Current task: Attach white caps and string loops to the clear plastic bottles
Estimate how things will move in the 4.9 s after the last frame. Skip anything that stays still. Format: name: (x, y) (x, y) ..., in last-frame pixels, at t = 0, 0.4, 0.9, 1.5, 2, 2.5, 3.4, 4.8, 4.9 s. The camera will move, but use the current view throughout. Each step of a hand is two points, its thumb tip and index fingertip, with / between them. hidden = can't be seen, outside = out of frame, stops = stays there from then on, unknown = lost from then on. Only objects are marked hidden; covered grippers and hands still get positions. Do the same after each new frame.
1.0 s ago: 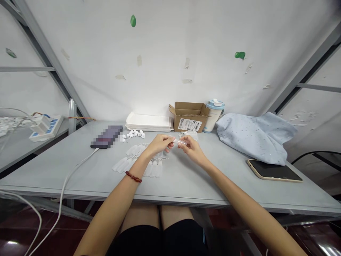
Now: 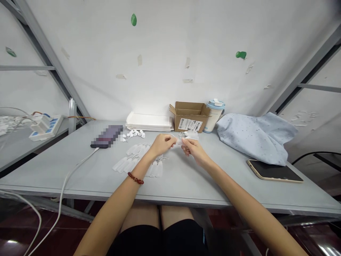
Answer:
clear plastic bottle with string loop: (180, 142) (180, 142) (182, 143) (181, 142) (181, 143) (181, 144) (193, 141) (196, 148) (196, 148)
small white cap: (175, 141) (176, 141) (178, 141) (176, 140) (177, 142) (177, 143) (189, 139) (190, 145) (190, 145)
small white cap: hidden hidden hidden hidden hidden hidden (142, 133) (151, 134) (151, 134)
left hand: (178, 139)/(174, 146) (180, 137)/(173, 147) (180, 141)/(179, 145) (179, 138)/(177, 144) (180, 138)/(175, 147) (179, 142)/(178, 147) (148, 141)/(149, 139) (148, 139)/(152, 135) (149, 138)/(153, 134)
right hand: (182, 137)/(184, 148) (182, 139)/(184, 147) (183, 138)/(189, 147) (182, 138)/(186, 148) (181, 140)/(183, 148) (181, 140)/(188, 148) (192, 138)/(190, 135) (166, 157)/(159, 152) (166, 156)/(159, 152)

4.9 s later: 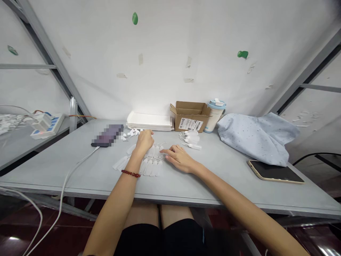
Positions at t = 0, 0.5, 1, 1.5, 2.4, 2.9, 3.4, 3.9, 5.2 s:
clear plastic bottle with string loop: (161, 150) (162, 151) (172, 147) (175, 143) (177, 142) stops
small white cap: (152, 133) (156, 133) (162, 137) (169, 137) (172, 138) (172, 140) stops
left hand: (149, 137)/(153, 133) (156, 135)/(156, 132) (166, 138)/(163, 136) (173, 137)/(170, 138) (175, 140)/(174, 137) (176, 136)/(174, 141) (176, 142)/(175, 139) (178, 139)/(174, 142) (178, 140)/(176, 142)
right hand: (166, 156)/(160, 152) (166, 156)/(162, 154) (173, 152)/(169, 152) (176, 149)/(173, 148) (181, 144)/(183, 144) (182, 142)/(183, 143) (183, 142)/(184, 142) (182, 141)/(184, 143) (181, 138)/(183, 148)

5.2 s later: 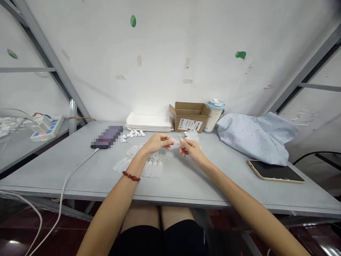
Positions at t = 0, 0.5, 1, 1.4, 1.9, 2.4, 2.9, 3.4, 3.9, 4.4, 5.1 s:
left hand: (177, 141)/(175, 143) (176, 136)/(173, 145) (178, 143)/(175, 145) (177, 137)/(174, 145) (176, 138)/(173, 146) (178, 139)/(174, 146) (176, 133)/(174, 146) (178, 139)/(174, 147) (179, 140)/(175, 147) (178, 144)/(175, 150) (178, 145)/(177, 147)
right hand: (180, 139)/(182, 149) (178, 141)/(178, 144) (180, 139)/(187, 149) (181, 139)/(183, 147) (177, 144)/(175, 146) (178, 144)/(175, 142) (179, 143)/(176, 139) (179, 143)/(176, 141) (180, 141)/(183, 149) stops

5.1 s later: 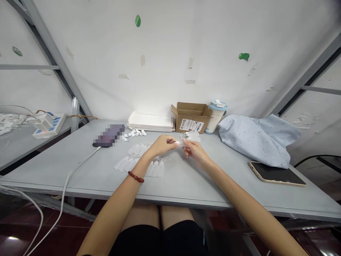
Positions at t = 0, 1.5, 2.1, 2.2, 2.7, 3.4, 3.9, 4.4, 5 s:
clear plastic bottle with string loop: (182, 144) (195, 140) (192, 144) (191, 144) (190, 145) (191, 146) (197, 151) stops
clear plastic bottle with string loop: (160, 169) (160, 169) (160, 169) (160, 169) (160, 169) (160, 169) (161, 169) (166, 169) (173, 154)
small white cap: (177, 143) (190, 139) (188, 142) hidden hidden hidden (191, 148) stops
small white cap: hidden hidden hidden hidden (142, 130) (151, 130) (160, 132) (165, 136) (168, 139)
left hand: (180, 145)/(179, 147) (132, 142)/(132, 139) (136, 140)/(138, 138) (138, 139)/(140, 138) (142, 131)/(143, 130) (152, 131)/(151, 131) (167, 133)/(162, 135) (171, 137)/(166, 136) (172, 141)/(170, 139)
right hand: (182, 138)/(185, 147) (192, 141)/(191, 139) (188, 141)/(186, 141) (188, 139)/(186, 141) (186, 141)/(189, 144) (187, 142)/(191, 150) (166, 165)/(161, 163) (166, 167)/(162, 169) (173, 156)/(170, 154)

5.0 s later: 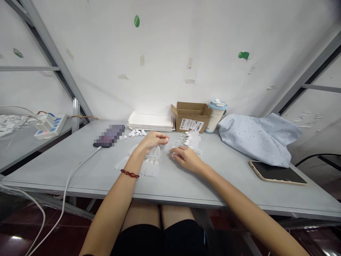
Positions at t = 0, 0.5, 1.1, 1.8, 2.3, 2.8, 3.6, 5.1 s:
clear plastic bottle with string loop: (173, 154) (173, 150) (173, 149) (175, 145) (176, 146) stops
small white cap: (168, 139) (170, 142) (172, 144) (172, 142) (172, 144) stops
left hand: (171, 141)/(169, 139) (172, 145)/(172, 141) (173, 146)/(174, 143) (175, 143)/(175, 143) (177, 143)/(174, 146) (176, 146)/(176, 143) (178, 144)/(177, 146) (179, 145)/(176, 148)
right hand: (173, 156)/(170, 154) (177, 154)/(171, 155) (177, 156)/(171, 159) (180, 147)/(178, 148) (178, 146)/(180, 147) (179, 143)/(182, 146) (180, 142)/(183, 145) (179, 143)/(180, 148)

